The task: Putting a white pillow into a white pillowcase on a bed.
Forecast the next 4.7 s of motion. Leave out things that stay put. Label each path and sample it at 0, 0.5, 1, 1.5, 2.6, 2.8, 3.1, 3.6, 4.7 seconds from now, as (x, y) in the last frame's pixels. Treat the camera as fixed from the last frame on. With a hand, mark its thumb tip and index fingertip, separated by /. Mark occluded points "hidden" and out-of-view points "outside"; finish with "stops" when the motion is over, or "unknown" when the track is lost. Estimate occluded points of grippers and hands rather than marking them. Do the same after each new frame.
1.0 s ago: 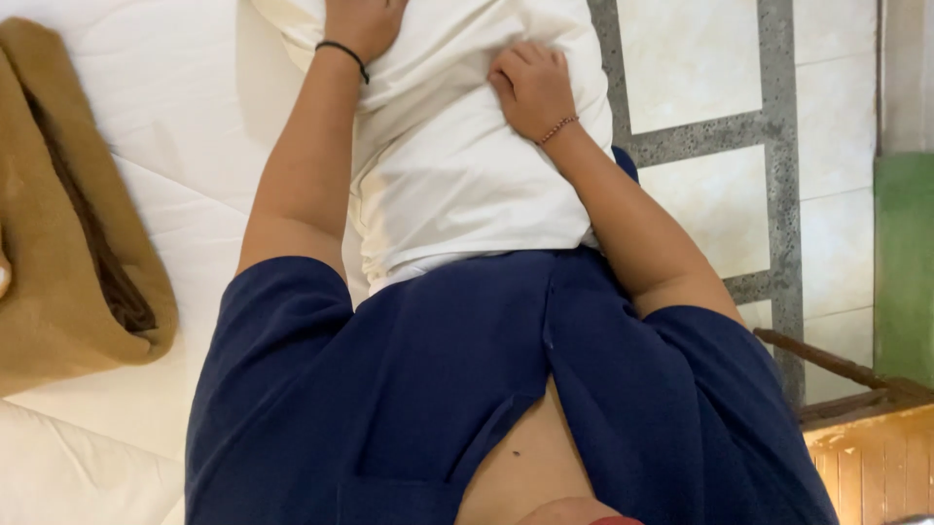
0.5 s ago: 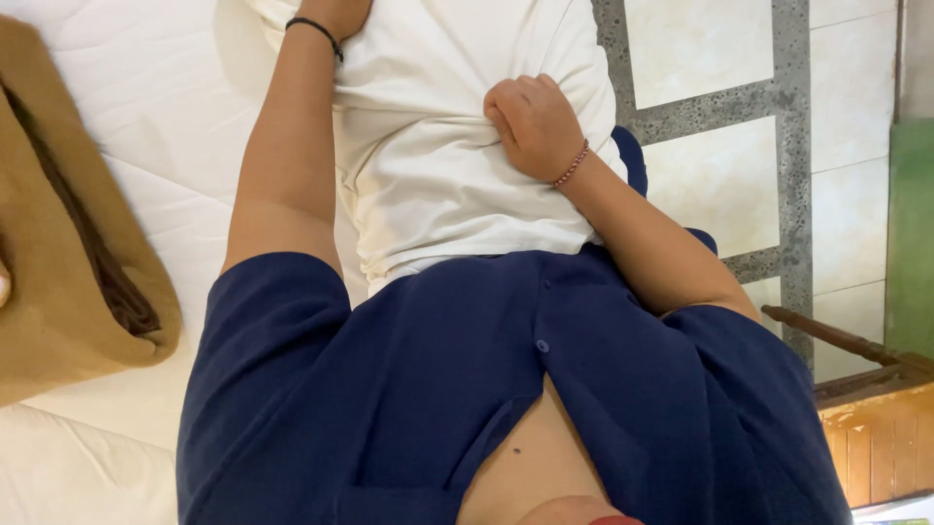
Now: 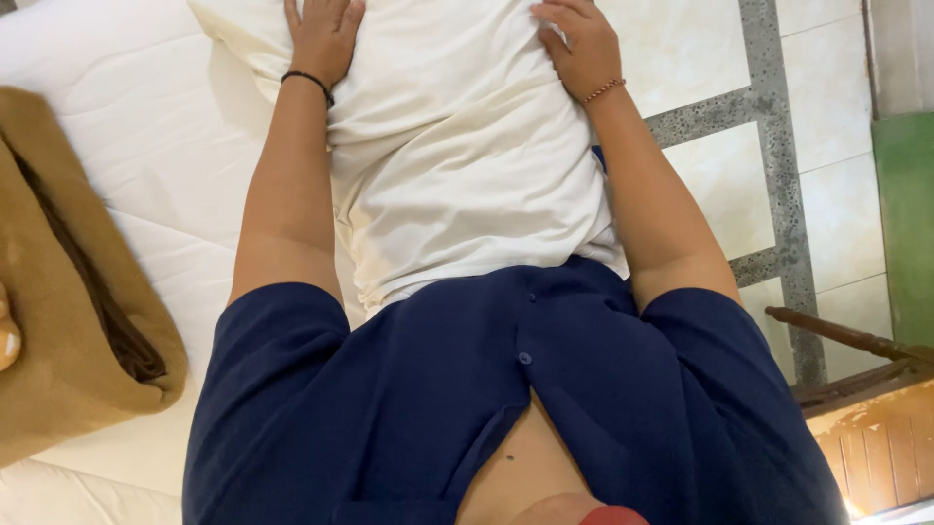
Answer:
white pillowcase: (452, 117) (432, 91) (431, 91) (467, 138) (479, 168) (486, 172) (484, 170) (478, 181) (512, 110)
white pillow: (401, 289) (423, 263) (421, 273) (417, 298) (415, 334) (420, 334) (421, 339) (416, 356) (535, 343)
right hand: (544, 31)/(537, 11) (558, 67)/(554, 66) (530, 142)/(534, 150) (574, 124)/(575, 108) (600, 226)/(603, 232) (603, 211)/(606, 200) (617, 216)/(619, 216) (604, 293)/(604, 287) (553, 228)/(542, 185)

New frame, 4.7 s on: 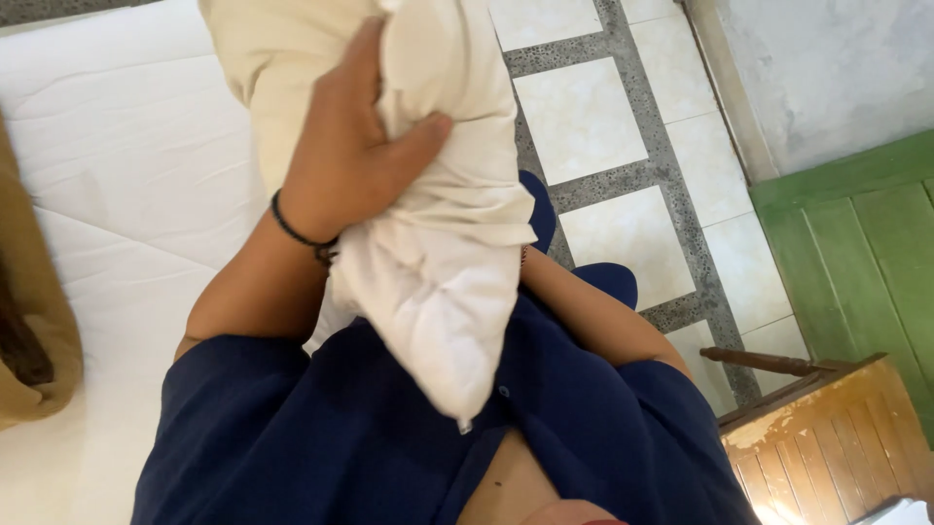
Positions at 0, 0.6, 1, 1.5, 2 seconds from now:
white pillowcase: (401, 102) (395, 172) (394, 178) (406, 203) (434, 183)
white pillow: (438, 314) (498, 238) (467, 229) (519, 283) (563, 287)
left hand: (438, 115)/(410, 13) (512, 154)/(501, 130) (380, 243)/(372, 231) (381, 323)/(381, 326) (430, 113)/(407, 76)
right hand: (466, 238)/(454, 200) (543, 211)/(544, 166) (501, 190)/(520, 137) (558, 229)/(550, 232) (552, 234)/(546, 222)

